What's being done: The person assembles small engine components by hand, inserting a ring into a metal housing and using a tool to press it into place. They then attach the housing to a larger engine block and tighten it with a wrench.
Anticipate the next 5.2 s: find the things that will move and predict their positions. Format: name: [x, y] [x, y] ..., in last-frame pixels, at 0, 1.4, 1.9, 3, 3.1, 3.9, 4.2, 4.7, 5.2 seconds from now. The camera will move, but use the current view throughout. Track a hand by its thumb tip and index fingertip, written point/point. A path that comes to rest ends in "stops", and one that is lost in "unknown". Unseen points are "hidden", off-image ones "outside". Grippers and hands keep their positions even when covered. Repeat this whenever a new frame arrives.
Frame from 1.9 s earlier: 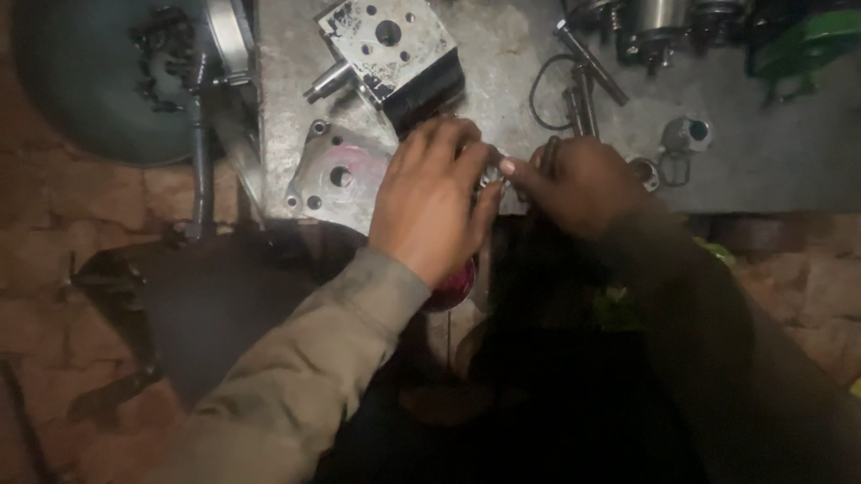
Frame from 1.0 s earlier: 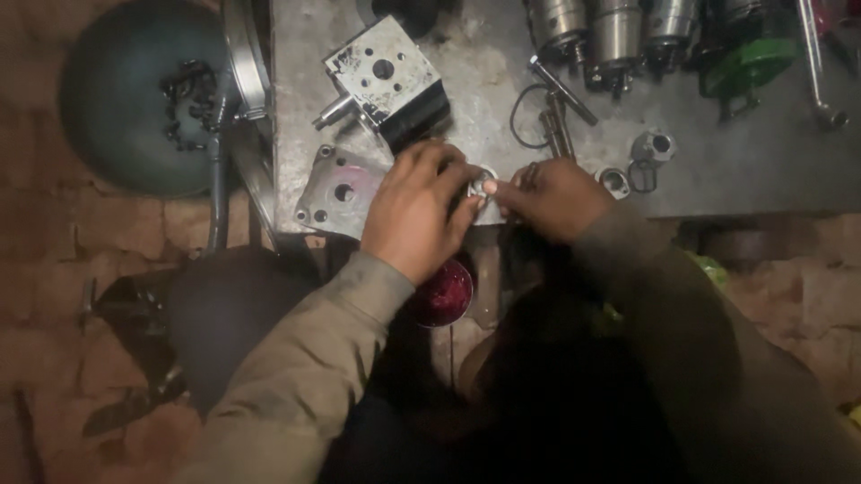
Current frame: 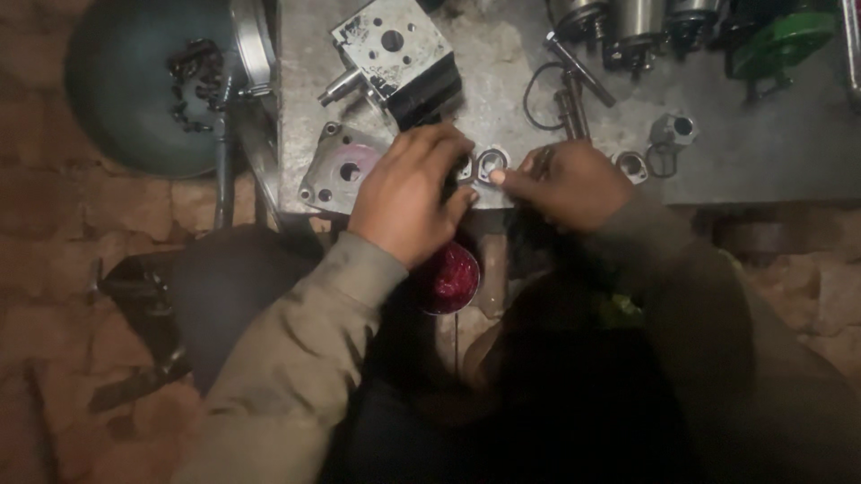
dark metal rod tool: [541, 164] [570, 172] [552, 158] [524, 161] [525, 153] [538, 152] [581, 105] [560, 117] [533, 126]
silver metal bushing: [492, 165] [492, 166] [493, 170] [491, 169] [489, 171] [489, 189] [491, 166] stops
left hand: [467, 195]/[465, 146] [485, 195]/[492, 153] [487, 196]/[491, 151] [478, 193]/[489, 151] [478, 195]/[489, 151] [477, 193]/[488, 152] [479, 205]/[484, 161] [444, 183]/[428, 147] [455, 181]/[449, 147]
right hand: [497, 180]/[528, 208] [549, 181]/[558, 194] [555, 158]/[546, 161] [517, 153]/[520, 156] [517, 153]/[523, 159] [515, 143]/[518, 151] [559, 117]/[560, 128] [551, 107]/[549, 124] [524, 121]/[524, 135]

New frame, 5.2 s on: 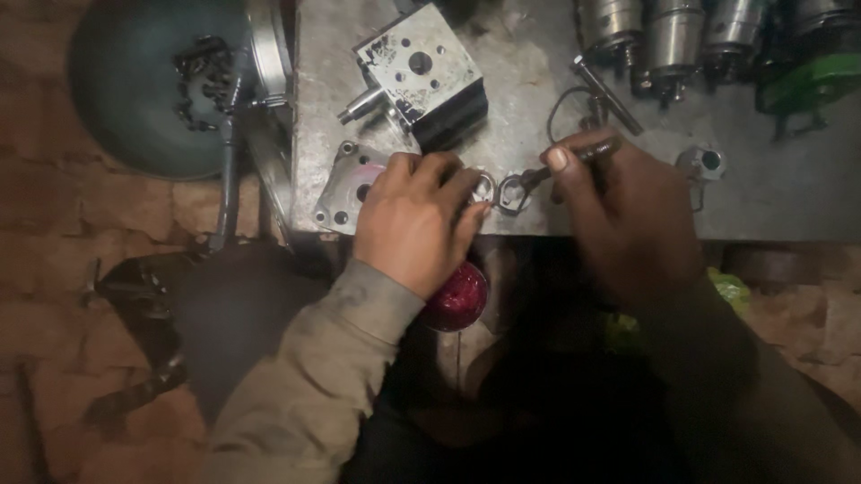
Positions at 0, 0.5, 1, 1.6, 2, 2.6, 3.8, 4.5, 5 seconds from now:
dark metal rod tool: [568, 161] [570, 162] [530, 145] [580, 125] stops
left hand: [480, 211]/[476, 176] [479, 210]/[479, 175] [477, 210]/[477, 178] [478, 213]/[471, 190] [480, 213]/[471, 191] [479, 209]/[472, 191] [482, 208]/[471, 188] [468, 203]/[458, 173] [198, 83]/[204, 72]
right hand: [562, 157]/[557, 169] [566, 159]/[557, 176] [508, 139]/[517, 166] [556, 113]/[560, 115] [531, 182]/[541, 150] [494, 185]/[516, 172] [494, 193]/[504, 177] [512, 188]/[536, 135] [477, 214]/[496, 152]

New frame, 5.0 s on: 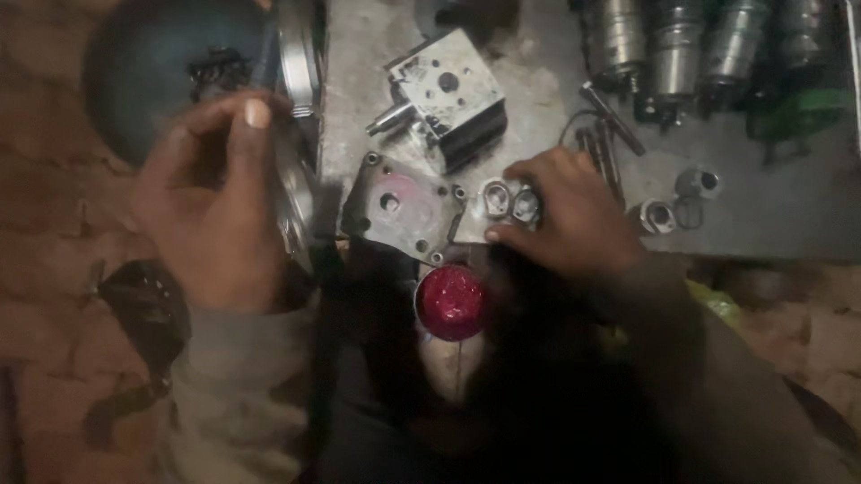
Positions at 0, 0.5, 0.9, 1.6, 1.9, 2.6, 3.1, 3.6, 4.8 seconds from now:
silver metal bushing: [496, 200] [496, 200] [496, 200] [496, 200] [497, 198] [457, 189] [386, 180] [380, 181] [393, 174]
silver metal bushing: [526, 206] [514, 205] [515, 202] [527, 207] [532, 207] [491, 199] [401, 195] [396, 192] [405, 183]
left hand: [257, 112]/[260, 101] [340, 136]/[341, 120] [437, 182]/[437, 168] [475, 231]/[472, 186] [484, 227]/[482, 180] [451, 215]/[440, 163] [376, 212]/[371, 154] [350, 195]/[365, 154] [360, 176]/[377, 145]
right hand: [492, 239]/[511, 180] [495, 227]/[508, 183] [491, 230]/[501, 175] [515, 239]/[535, 187] [518, 229]/[539, 197] [483, 232]/[499, 171] [422, 207]/[417, 160] [419, 205]/[411, 152] [434, 204]/[429, 145]

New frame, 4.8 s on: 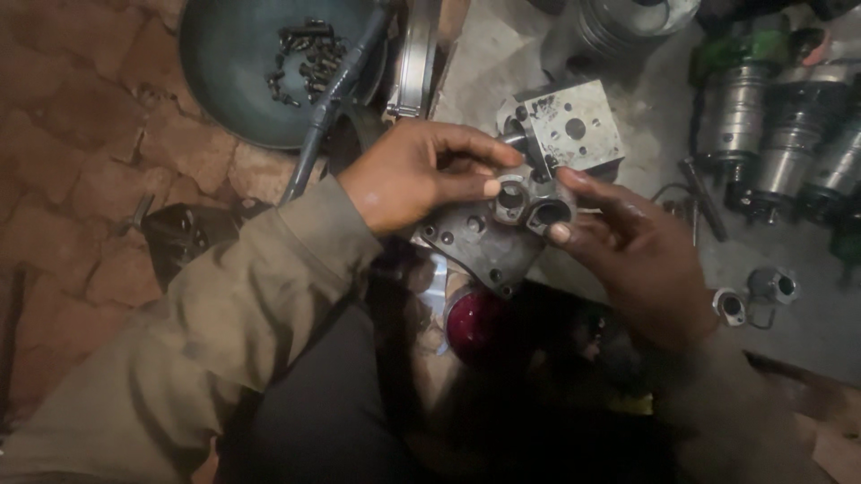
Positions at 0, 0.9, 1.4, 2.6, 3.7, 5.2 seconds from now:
silver metal bushing: [511, 194] [507, 201] [506, 202] [497, 184] [512, 186] [513, 225]
silver metal bushing: [550, 211] [545, 215] [542, 217] [541, 188] [540, 166] hidden
left hand: [494, 190]/[516, 163] [490, 198]/[510, 173] [488, 200]/[510, 175] [469, 177]/[487, 144] [498, 184]/[531, 138] [528, 256]/[492, 188]
right hand: [559, 236]/[561, 177] [550, 243]/[558, 184] [548, 243]/[562, 190] [553, 215]/[558, 167] [555, 195]/[547, 163] [559, 238]/[547, 198]

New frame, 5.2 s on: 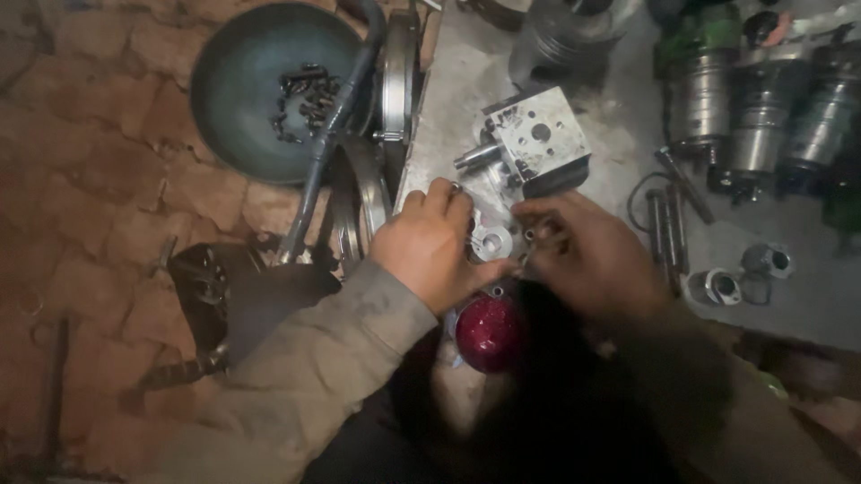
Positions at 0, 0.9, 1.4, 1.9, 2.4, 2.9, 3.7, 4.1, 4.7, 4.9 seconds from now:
silver metal bushing: [491, 242] [452, 239] [456, 236] [465, 234] [488, 209] [493, 211] [459, 238] [449, 236] stops
silver metal bushing: hidden hidden hidden [485, 264] [508, 252] [512, 252] [486, 256] [473, 258] stops
left hand: [506, 272]/[464, 210] [351, 160]/[359, 177] [402, 197]/[396, 187] [401, 198]/[398, 188] [402, 207]/[404, 195] [417, 215]/[413, 193] [401, 210]/[400, 188] [405, 211]/[402, 190] [415, 231]/[408, 207] [413, 227]/[410, 206]
right hand: [533, 252]/[518, 213] [464, 275]/[439, 208] [463, 273]/[444, 210] [462, 268]/[454, 215] [491, 238]/[483, 187] [509, 228]/[487, 183] [459, 272]/[451, 217] [452, 269]/[441, 218] [452, 273]/[438, 214] [450, 277]/[437, 215]

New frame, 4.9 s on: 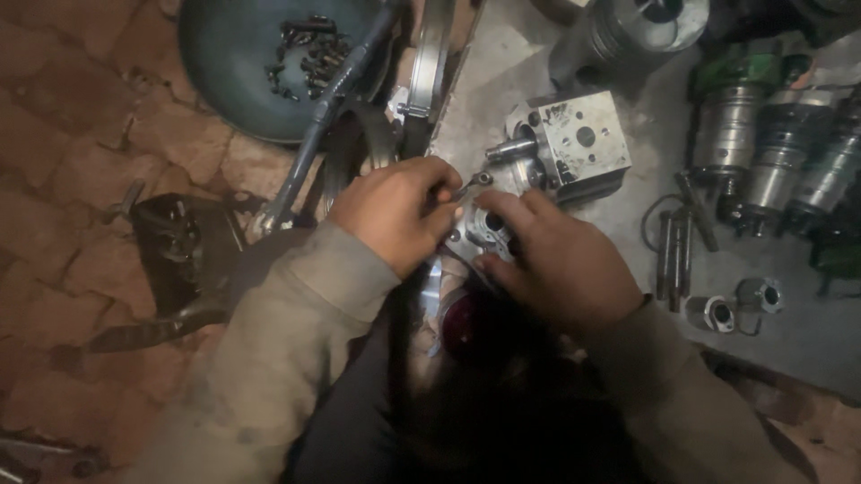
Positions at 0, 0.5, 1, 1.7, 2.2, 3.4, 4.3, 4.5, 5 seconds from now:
square metal gear pump housing with shaft: [580, 145] [580, 145] [584, 145] [597, 143] [647, 148] [661, 171] [675, 178] [677, 175] [619, 160]
left hand: [455, 208]/[453, 185] [449, 174]/[446, 154] [439, 157]/[443, 141] [415, 147]/[407, 134] [587, 214]/[530, 101] [571, 146]/[575, 101] [625, 220]/[593, 109] [619, 220]/[585, 103] [561, 160]/[602, 137]
right hand: [484, 266]/[481, 200] [601, 174]/[667, 103] [547, 186]/[570, 118] [621, 151]/[617, 147] [722, 166]/[687, 144] [735, 176]/[694, 122] [751, 193]/[708, 136] [750, 193]/[690, 136] [618, 234]/[853, 106]

